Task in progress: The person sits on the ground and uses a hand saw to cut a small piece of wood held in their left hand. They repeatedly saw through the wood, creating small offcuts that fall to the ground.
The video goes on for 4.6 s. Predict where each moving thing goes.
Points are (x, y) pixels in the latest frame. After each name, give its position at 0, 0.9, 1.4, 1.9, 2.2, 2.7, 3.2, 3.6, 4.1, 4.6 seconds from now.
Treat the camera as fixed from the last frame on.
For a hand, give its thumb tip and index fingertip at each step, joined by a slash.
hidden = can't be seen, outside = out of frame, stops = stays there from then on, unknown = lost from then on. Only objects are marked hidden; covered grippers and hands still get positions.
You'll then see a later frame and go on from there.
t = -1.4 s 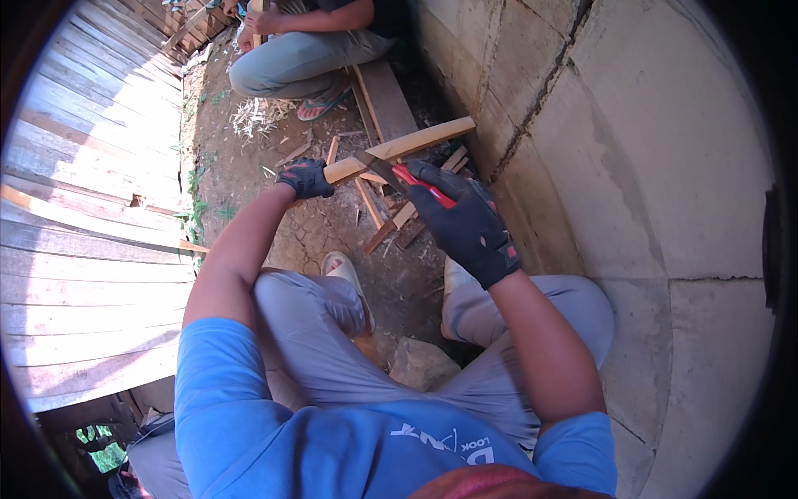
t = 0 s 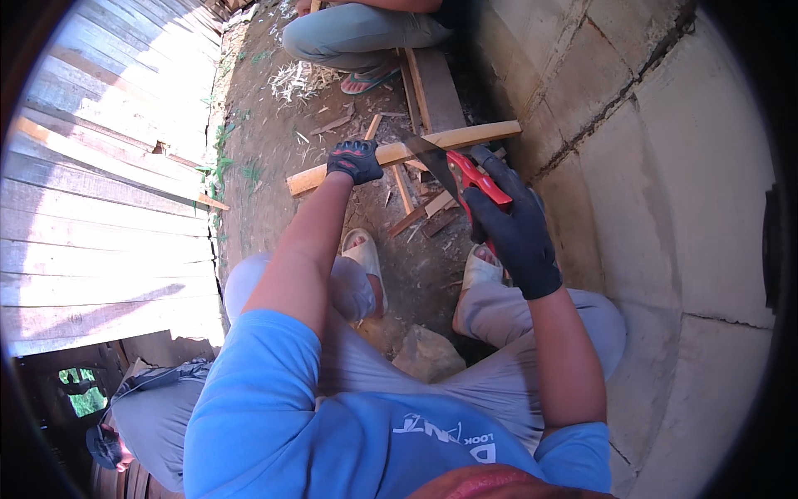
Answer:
hand saw with red handle: (451, 173) (449, 180) (474, 208) (420, 152) (407, 135) (476, 207) (417, 146) (407, 133) (464, 205) (415, 143)
right hand: (475, 189)/(481, 161) (495, 196)/(495, 179) (525, 243)/(529, 218) (446, 159)/(451, 143) (430, 140)/(434, 128) (521, 228)/(519, 211) (443, 151)/(445, 141) (431, 140)/(433, 129) (508, 230)/(508, 209) (441, 148)/(441, 137)

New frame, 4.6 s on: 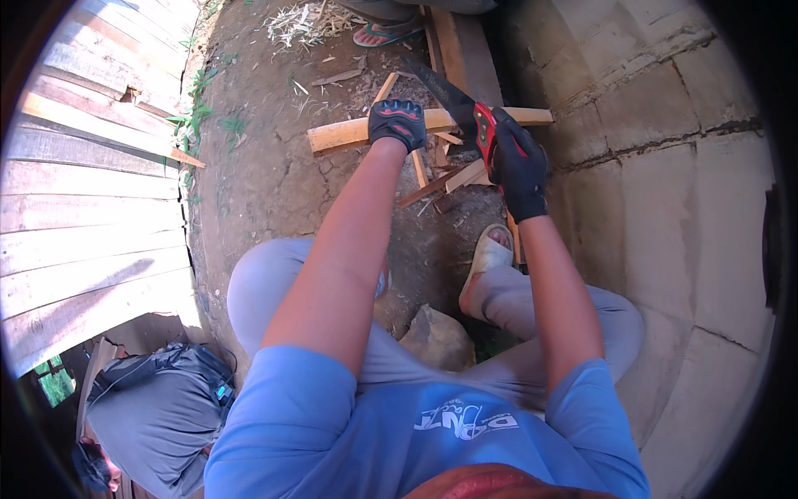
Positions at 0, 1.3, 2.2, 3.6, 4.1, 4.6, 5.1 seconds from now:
hand saw with red handle: (469, 117) (519, 195) (470, 114) (496, 131) (464, 113) (466, 119) (465, 122)
right hand: (500, 129)/(497, 116) (557, 228)/(553, 206) (505, 116)/(499, 108) (520, 153)/(520, 137) (490, 132)/(490, 117) (504, 139)/(500, 125) (497, 151)/(498, 138)

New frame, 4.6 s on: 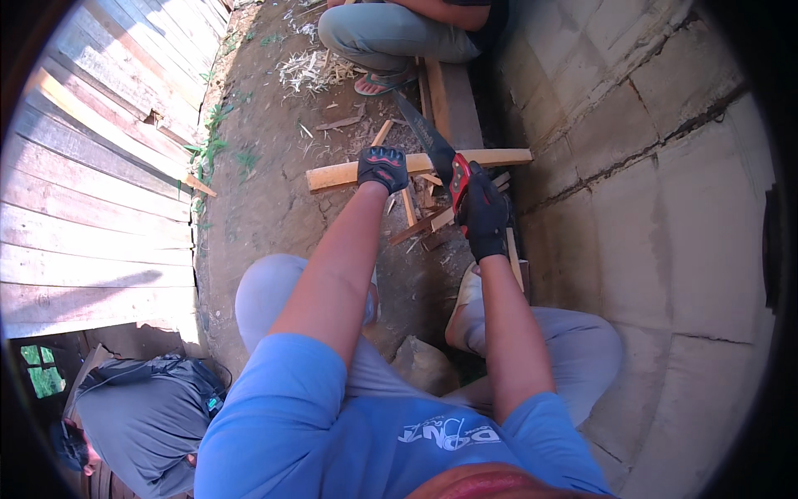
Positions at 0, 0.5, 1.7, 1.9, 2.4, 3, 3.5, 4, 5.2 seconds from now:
hand saw with red handle: (445, 161) (445, 164) (470, 226) (480, 222) (467, 204) (445, 149) (481, 217) (440, 148) (431, 141)
right hand: (478, 177)/(476, 166) (472, 189)/(474, 178) (497, 261)/(498, 243) (510, 252)/(511, 235) (494, 223)/(493, 208) (468, 163)/(468, 153) (512, 247)/(511, 228) (464, 157)/(464, 148) (451, 146)/(452, 137)

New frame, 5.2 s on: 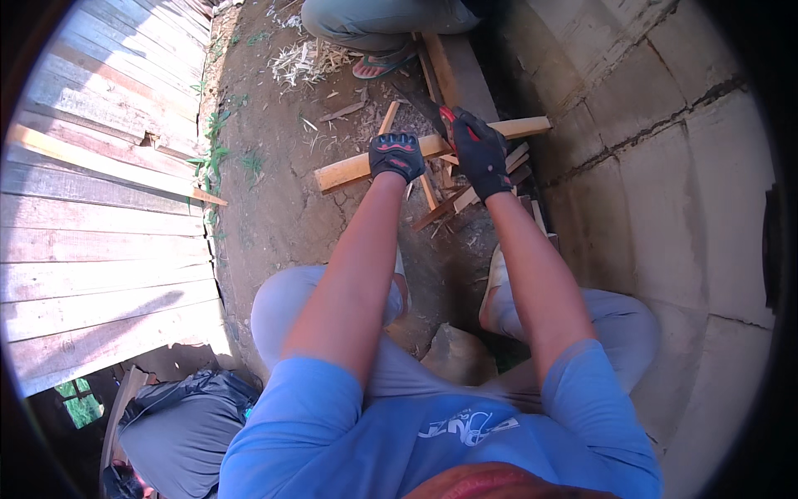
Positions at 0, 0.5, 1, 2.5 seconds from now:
hand saw with red handle: (440, 120) (478, 176) (469, 153) (467, 147)
right hand: (462, 122)/(462, 112) (502, 209)/(501, 188) (490, 170)/(487, 153) (500, 169)/(496, 157)

